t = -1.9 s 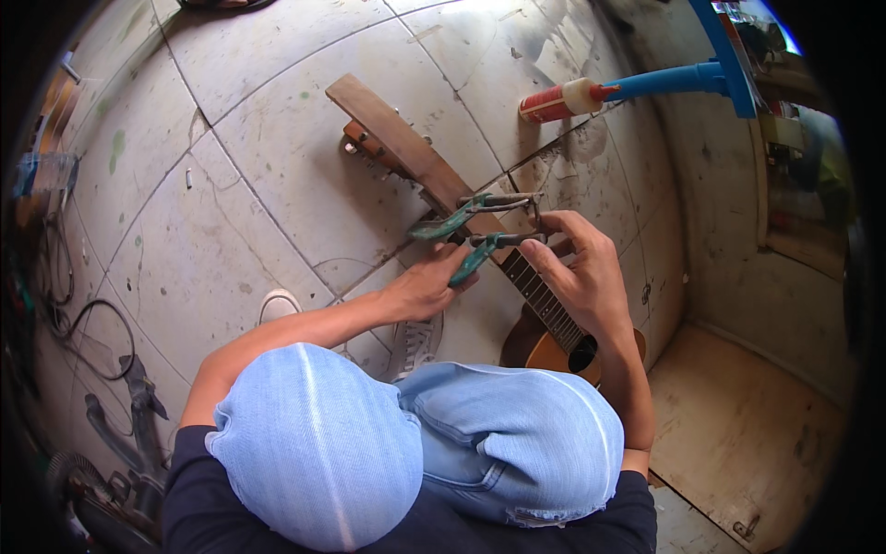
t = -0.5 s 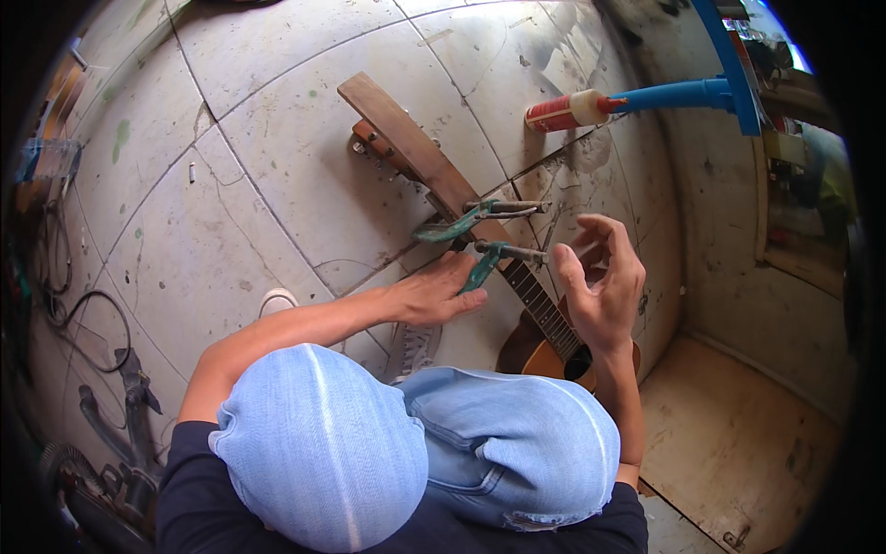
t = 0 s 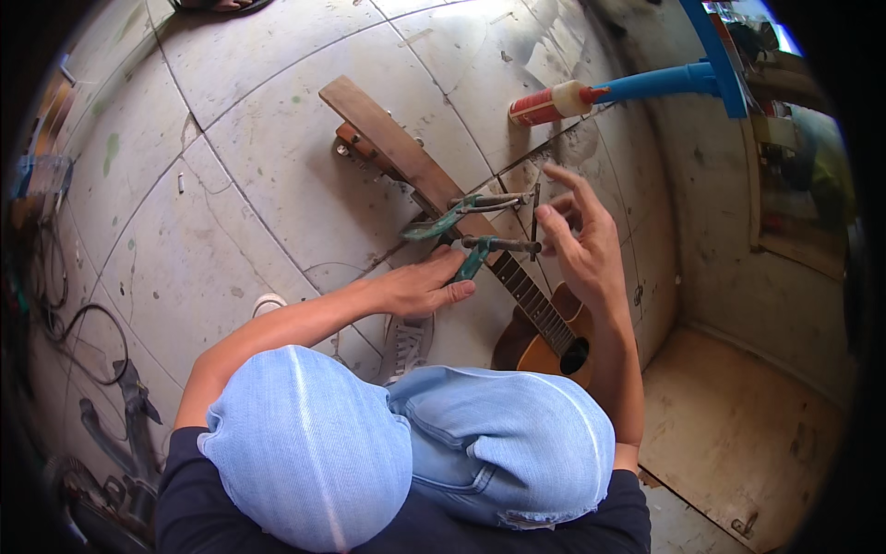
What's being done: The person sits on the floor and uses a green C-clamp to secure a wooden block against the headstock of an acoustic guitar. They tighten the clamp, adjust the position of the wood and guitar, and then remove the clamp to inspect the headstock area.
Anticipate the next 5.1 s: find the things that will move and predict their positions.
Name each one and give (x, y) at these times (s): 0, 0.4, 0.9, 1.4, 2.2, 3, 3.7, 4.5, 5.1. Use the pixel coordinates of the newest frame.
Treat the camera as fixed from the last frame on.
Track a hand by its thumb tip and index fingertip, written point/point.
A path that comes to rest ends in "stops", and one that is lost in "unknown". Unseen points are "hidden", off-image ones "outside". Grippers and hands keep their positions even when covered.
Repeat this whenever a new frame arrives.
green C-clamp: (479, 255) (480, 255) (478, 254) (480, 245) (486, 236) stops
left hand: (473, 288)/(456, 281) (474, 290)/(462, 277) (479, 288)/(457, 283) (483, 276)/(462, 274) (486, 270)/(472, 261) (487, 270)/(478, 247) (490, 268)/(478, 254) (487, 274)/(466, 262) (482, 265)/(471, 256)
right hand: (542, 214)/(538, 191) (533, 213)/(531, 187) (515, 266)/(525, 226) (552, 239)/(533, 231) (536, 219)/(546, 163) (561, 210)/(546, 164) (543, 232)/(576, 242) (554, 240)/(541, 206) (535, 239)/(532, 216)

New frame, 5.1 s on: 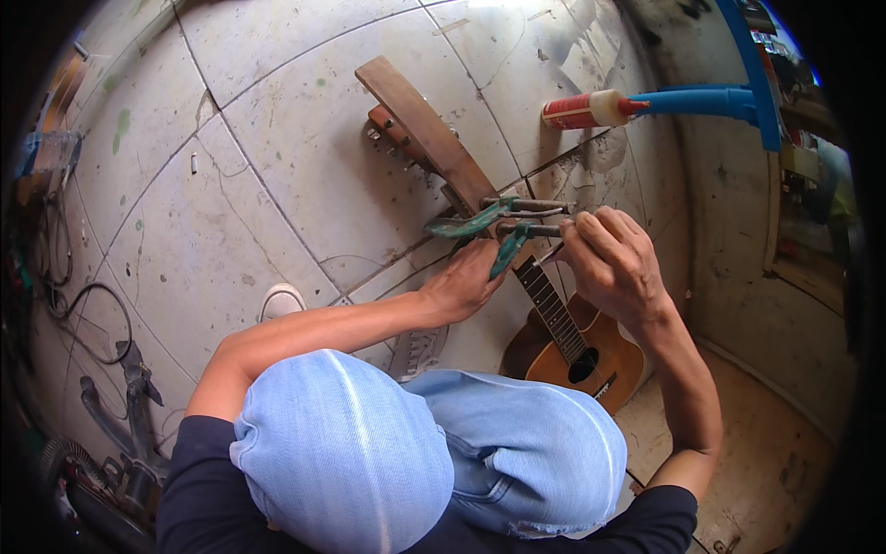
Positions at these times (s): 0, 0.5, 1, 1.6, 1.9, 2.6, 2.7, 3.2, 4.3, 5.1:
green C-clamp: (512, 244) (511, 245) (515, 244) (515, 243) (513, 243) (514, 245) (516, 246) (501, 246) (474, 242) (509, 235)
left hand: (507, 270)/(496, 260) (508, 272)/(498, 260) (504, 269)/(494, 260) (514, 275)/(493, 272) (505, 274)/(494, 275) (506, 273)/(493, 276) (506, 273)/(493, 276) (492, 291)/(481, 267) (446, 283)/(445, 283) (483, 267)/(467, 264)
right hand: (567, 252)/(568, 229) (540, 251)/(564, 237) (566, 234)/(584, 238) (559, 236)/(557, 228) (549, 231)/(546, 234) (543, 285)/(581, 228) (543, 280)/(583, 224) (556, 272)/(577, 196) (542, 248)/(552, 216) (552, 240)/(540, 190)

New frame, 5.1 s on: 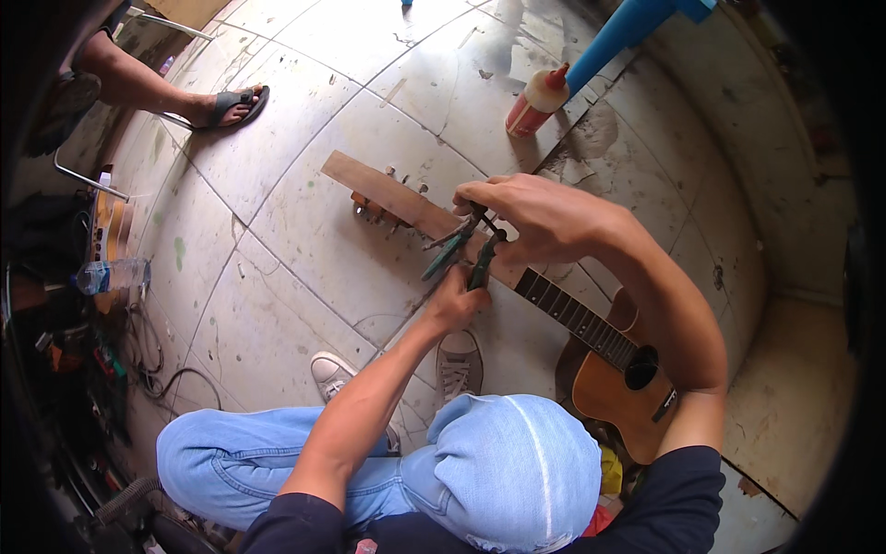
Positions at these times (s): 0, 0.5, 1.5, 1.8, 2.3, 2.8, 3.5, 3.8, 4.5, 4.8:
right hand: (500, 252)/(474, 210) (517, 287)/(505, 236) (515, 193)/(505, 176) (502, 209)/(493, 213) (527, 269)/(520, 259) (515, 234)/(493, 203) (517, 220)/(514, 203) (495, 223)/(528, 225) (503, 210)/(516, 202) (485, 222)/(495, 207)

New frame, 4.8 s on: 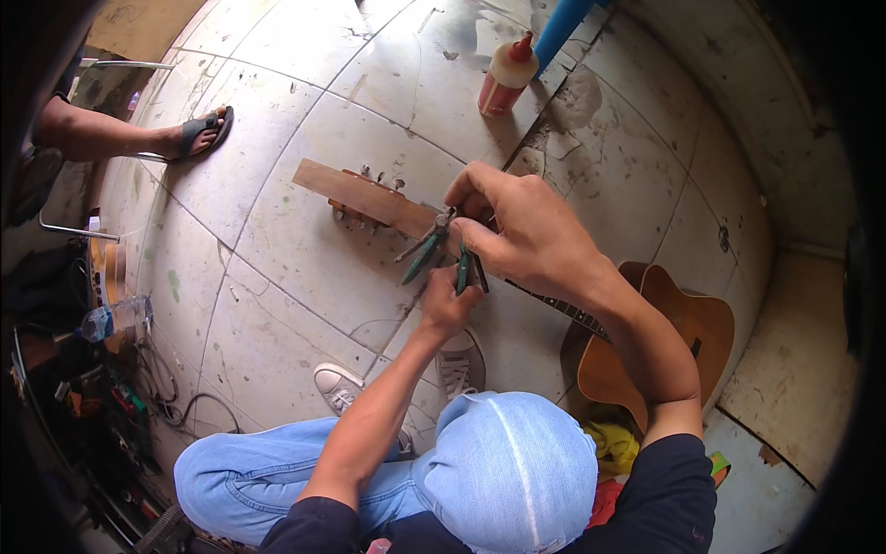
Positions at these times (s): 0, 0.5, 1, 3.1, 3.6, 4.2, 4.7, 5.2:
left hand: (482, 287)/(466, 292) (486, 284)/(469, 289) (478, 285)/(473, 287) (483, 278)/(467, 286) (485, 280)/(468, 286) (483, 262)/(484, 267) (487, 274)/(476, 280) (486, 275)/(474, 281)
right hand: (459, 224)/(469, 206) (466, 218)/(473, 205) (480, 222)/(473, 204) (509, 258)/(543, 276) (526, 250)/(487, 238) (460, 263)/(478, 252) (491, 230)/(480, 219) (539, 234)/(532, 214)

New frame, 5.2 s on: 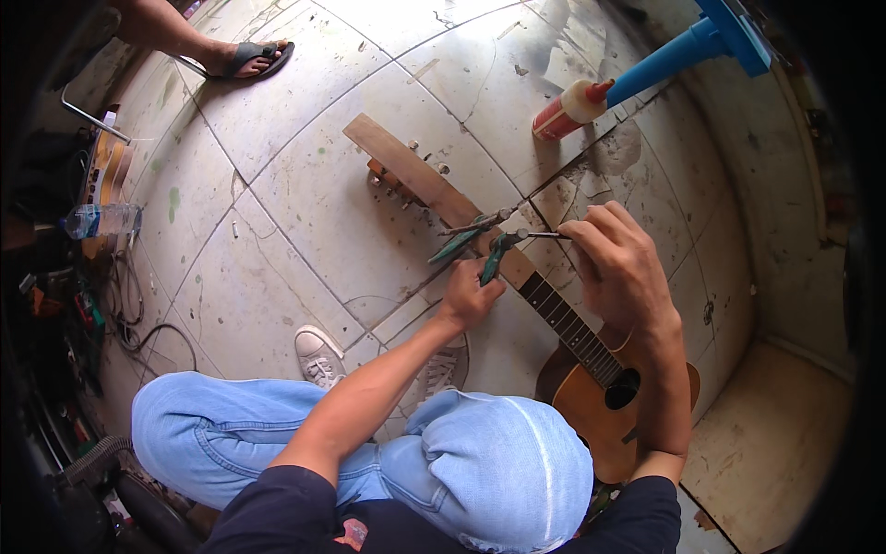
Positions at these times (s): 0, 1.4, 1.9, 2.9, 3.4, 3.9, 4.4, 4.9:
green C-clamp: (496, 258) (494, 262) (500, 258) (514, 255) (513, 253) (510, 258) (511, 255) (519, 258)
acoustic guitar: (590, 350) (590, 350) (590, 350) (590, 350) (590, 350) (590, 350) (590, 350) (584, 332)
left hand: (500, 281)/(485, 285) (500, 287)/(486, 288) (503, 281)/(490, 286) (523, 280)/(509, 282) (528, 284)/(516, 283) (519, 281)/(511, 282) (518, 280)/(509, 283) (480, 269)/(457, 270)
right hand: (573, 257)/(575, 237) (500, 232)/(501, 244) (520, 239)/(551, 255) (541, 245)/(542, 219) (521, 246)/(518, 239) (524, 223)/(523, 227) (556, 216)/(535, 213) (567, 325)/(579, 287)

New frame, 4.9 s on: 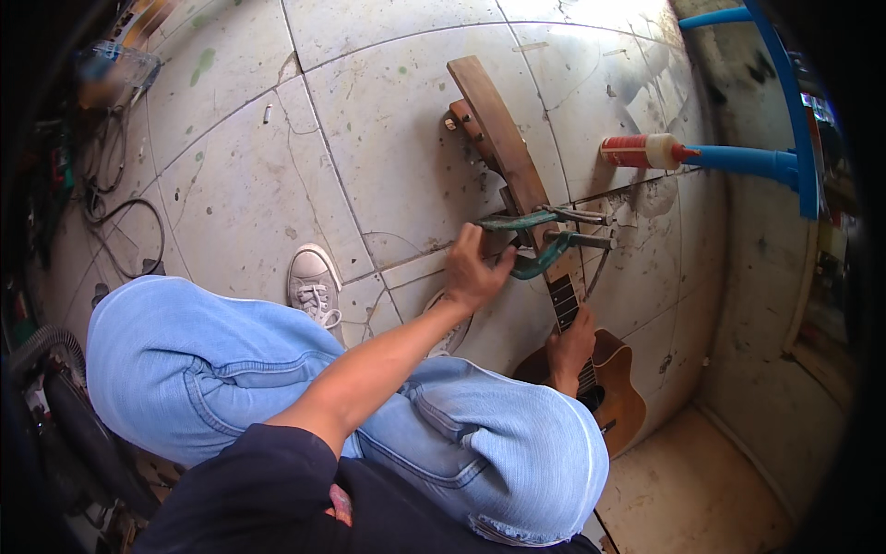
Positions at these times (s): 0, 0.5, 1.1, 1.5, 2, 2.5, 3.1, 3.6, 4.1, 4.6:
green C-clamp: (552, 253) (561, 253) (596, 232) (604, 228) (607, 224) stops
acoustic guitar: (574, 339) (586, 334) (618, 320) (624, 315) (627, 314) (628, 313) (630, 312) stops
long wooden block: (511, 148) (516, 150) (548, 145) (555, 142) (558, 141) (558, 141) (559, 140) stops
dark green C-clamp: (526, 220) (537, 215) (588, 191) (579, 179) (581, 178) (581, 177) (582, 176) (586, 175) stops
left hand: (512, 249)/(489, 241) (511, 227)/(499, 216) (555, 211)/(544, 199) (512, 183)/(509, 184) (509, 186)/(507, 188) (508, 193)/(508, 191) (501, 206)/(505, 198) (489, 192)/(493, 182) (479, 189)/(480, 179) (476, 192)/(476, 183)
right hand: (557, 326)/(581, 298) (578, 329)/(584, 308) (609, 326)/(602, 287) (615, 324)/(608, 292) (619, 322)/(611, 293) (620, 322)/(614, 294) (621, 319)/(615, 292) stops

